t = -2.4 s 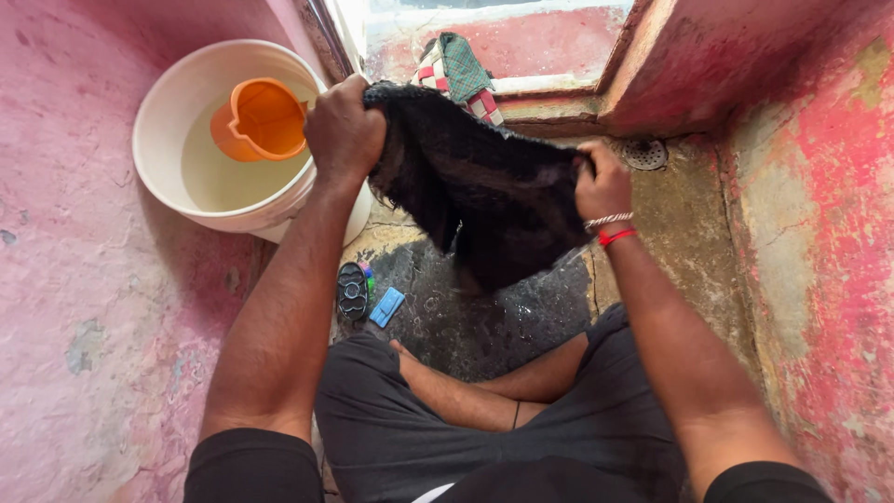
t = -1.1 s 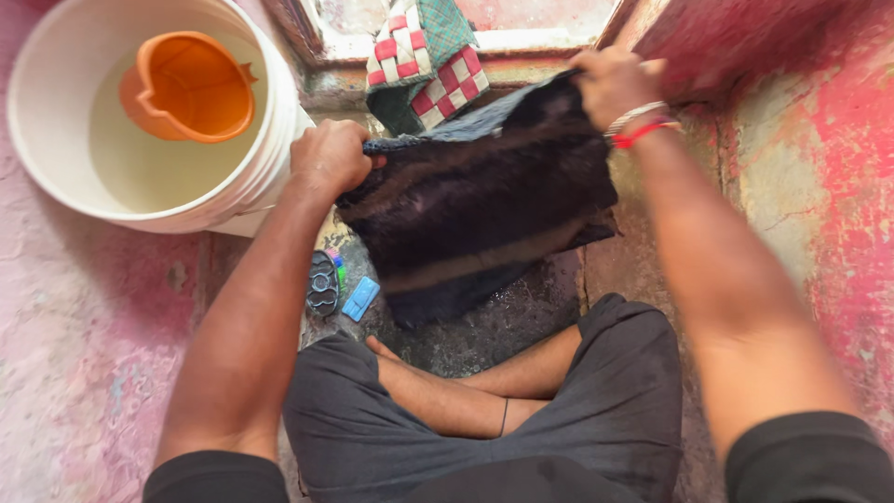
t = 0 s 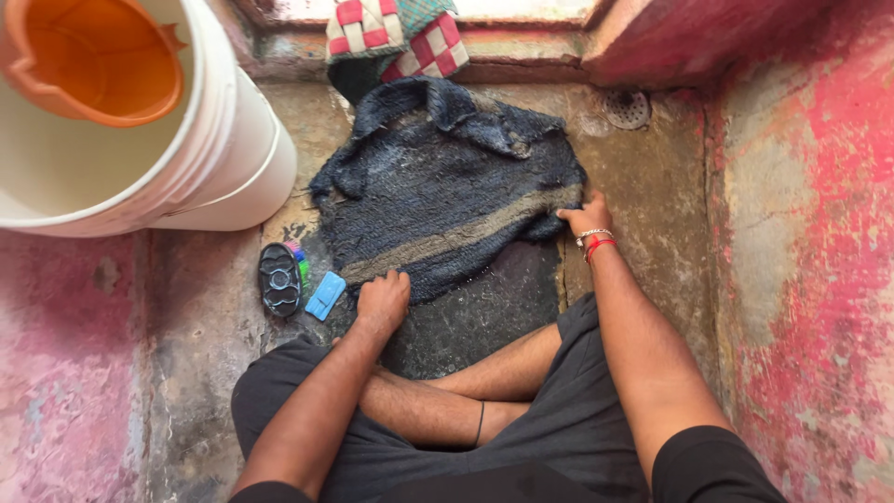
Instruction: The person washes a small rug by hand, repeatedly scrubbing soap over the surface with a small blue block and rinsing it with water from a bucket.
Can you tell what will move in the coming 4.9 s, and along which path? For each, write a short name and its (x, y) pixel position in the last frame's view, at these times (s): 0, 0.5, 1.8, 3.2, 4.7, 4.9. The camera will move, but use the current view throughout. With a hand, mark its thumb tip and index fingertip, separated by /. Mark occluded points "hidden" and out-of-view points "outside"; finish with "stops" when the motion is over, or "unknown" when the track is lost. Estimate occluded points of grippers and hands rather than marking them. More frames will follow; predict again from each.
blue soap bar: (326, 295) (326, 295) (332, 284) (345, 295) (369, 294) (451, 227)
left hand: (402, 302)/(400, 288) (397, 290)/(394, 288) (347, 284)/(328, 270) (336, 247)/(339, 230) (326, 221)/(332, 239) (333, 227)/(343, 232)
right hand: (558, 214)/(592, 193) (577, 217)/(593, 188) (465, 269)/(468, 250) (367, 309)/(341, 307) (380, 302)/(362, 294) (456, 237)/(450, 222)

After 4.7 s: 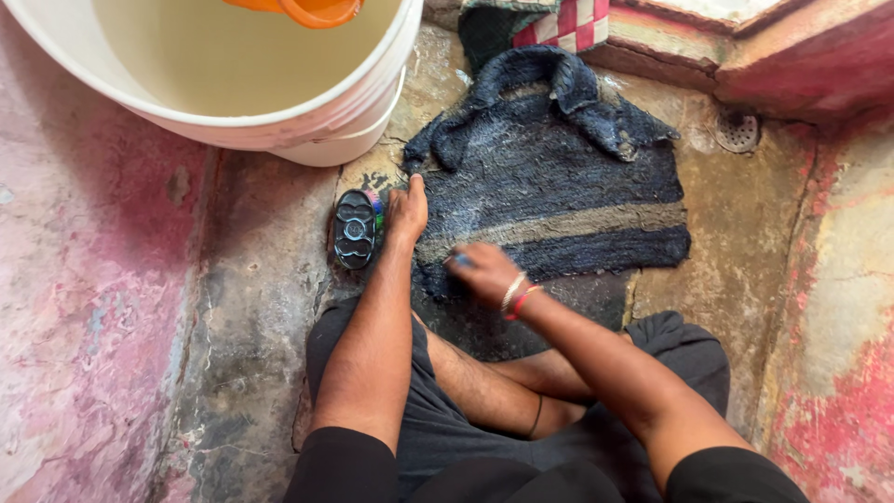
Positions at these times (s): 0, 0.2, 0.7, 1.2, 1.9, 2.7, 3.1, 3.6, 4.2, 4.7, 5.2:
blue soap bar: (461, 260) (553, 212) (452, 247) (506, 184) (577, 211) (588, 219) (586, 230) (576, 230) (582, 190) (640, 171) (566, 174)
left hand: (415, 173)/(407, 192) (428, 181)/(427, 188) (436, 188)/(429, 199) (442, 189)/(437, 197) (461, 225)/(425, 186) (462, 240)/(422, 183) stops
right hand: (463, 271)/(448, 258) (548, 223)/(547, 207) (461, 265)/(441, 250) (505, 195)/(499, 183) (569, 220)/(575, 214) (587, 229)/(589, 220) (584, 251)/(578, 237) (579, 251)/(573, 226) (577, 201)/(583, 186) (635, 175)/(651, 159) (568, 191)/(562, 174)

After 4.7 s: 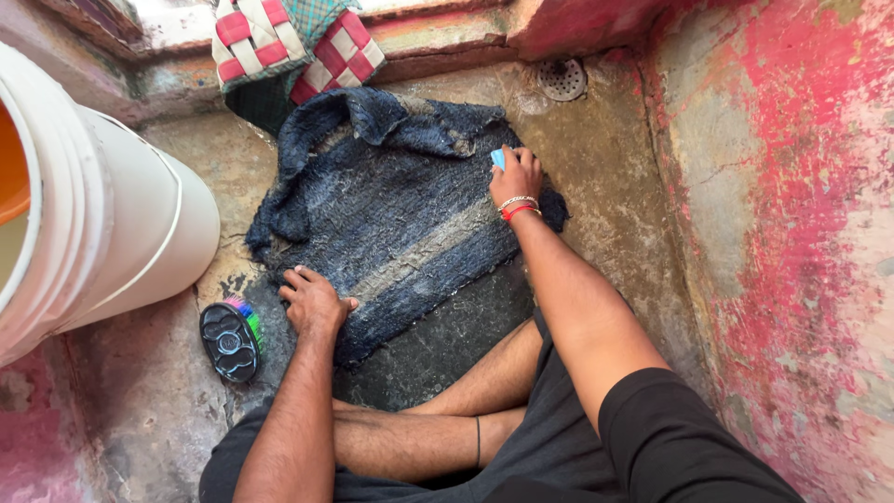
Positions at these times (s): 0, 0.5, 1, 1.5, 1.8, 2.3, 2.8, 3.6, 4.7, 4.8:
blue soap bar: (499, 161) (427, 196) (455, 193) (528, 195) (529, 197) (478, 246) (513, 220) (452, 204) (313, 290) (317, 317)
left hand: (358, 302)/(292, 266) (358, 302)/(294, 265) (359, 303)/(293, 267) (359, 304)/(295, 267) (358, 302)/(293, 267) (359, 301)/(293, 266) (358, 301)/(292, 267) (313, 283)/(302, 265) (273, 256)/(284, 272) (274, 255)/(284, 273)
right hand: (496, 166)/(503, 146) (437, 211)/(424, 197) (457, 208)/(455, 196) (530, 205)/(526, 180) (534, 218)/(532, 187) (486, 267)/(469, 243) (510, 237)/(511, 206) (446, 220)/(446, 192) (322, 325)/(293, 306) (333, 343)/(303, 334)

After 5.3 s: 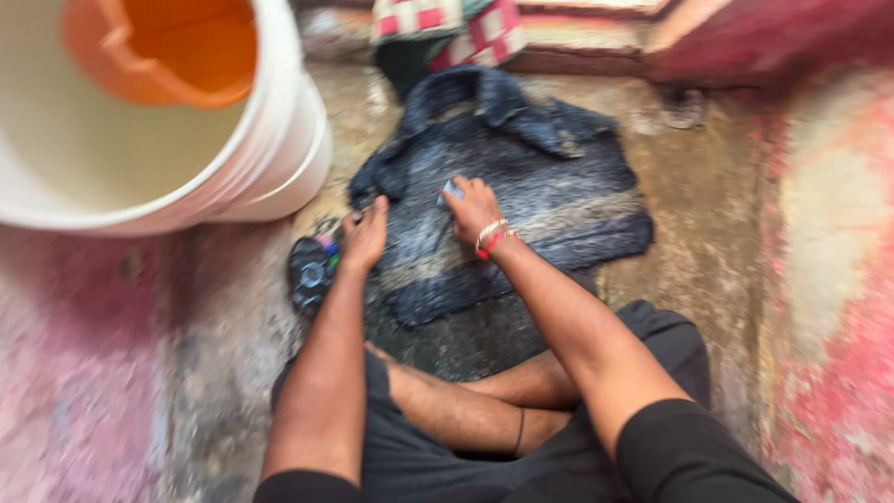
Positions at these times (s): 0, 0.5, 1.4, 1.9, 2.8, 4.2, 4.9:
blue soap bar: (451, 193) (509, 178) (497, 183) (534, 165) (522, 198) (452, 216) (437, 288)
left hand: (381, 204)/(376, 206) (399, 208)/(361, 210) (392, 208)/(363, 210) (400, 208)/(363, 208) (402, 212)/(362, 209) (373, 223)/(370, 223) (377, 226)/(347, 227)
right hand: (458, 218)/(440, 195) (559, 175)/(566, 150) (508, 199)/(503, 174) (559, 186)/(565, 156) (522, 219)/(520, 188) (460, 238)/(439, 218) (440, 304)/(430, 293)

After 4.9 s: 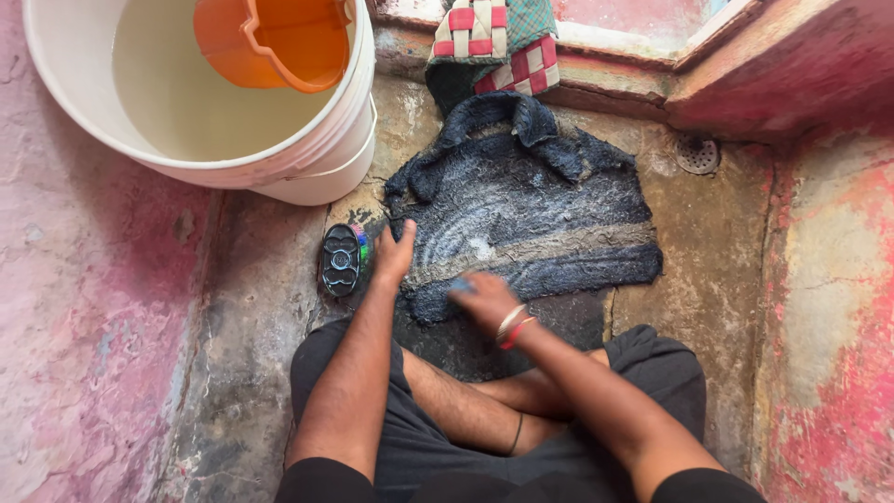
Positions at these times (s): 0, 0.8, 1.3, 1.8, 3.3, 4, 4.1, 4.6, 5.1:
dark blue striped rug: (520, 210) (526, 206) (552, 201) (571, 206) (637, 271) (505, 202) (508, 198) (513, 199) (517, 200)
blue soap bar: (460, 286) (555, 301) (590, 292) (677, 253) (878, 199) (586, 125) (580, 133) (642, 256) (653, 258)
left hand: (414, 218)/(383, 218) (445, 264)/(432, 250) (506, 235)/(495, 209) (499, 231)/(489, 214) (476, 269)/(483, 262) (409, 133)/(413, 132) (414, 142)/(396, 136) (426, 263)/(404, 265) (435, 288)/(428, 235)
right hand: (463, 299)/(454, 289) (560, 274)/(571, 271) (609, 262)/(618, 258) (678, 229)/(700, 213) (855, 161)/outside (577, 98)/(591, 80) (568, 110)/(579, 88) (621, 264)/(657, 237) (627, 262)/(670, 249)

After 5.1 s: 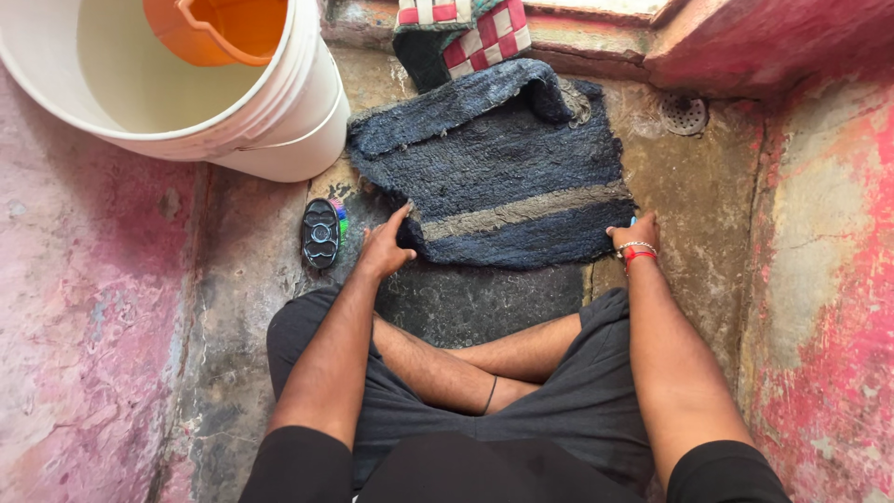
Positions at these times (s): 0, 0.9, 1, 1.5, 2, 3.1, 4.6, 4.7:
blue soap bar: (633, 222) (629, 211) (580, 208) (418, 233) (391, 242) (394, 222) (447, 223) (419, 243)
left hand: (414, 255)/(405, 204) (393, 264)/(392, 247) (385, 228)/(384, 224) (384, 224)/(389, 206) (383, 210)/(388, 207) (373, 180)/(384, 194) (382, 233)/(386, 195) (382, 232)/(386, 194)
right hand: (607, 227)/(650, 213) (618, 215)/(637, 195) (570, 221)/(582, 193) (426, 251)/(406, 239) (401, 256)/(385, 244) (397, 240)/(381, 225) (453, 239)/(448, 230) (431, 269)/(413, 248)

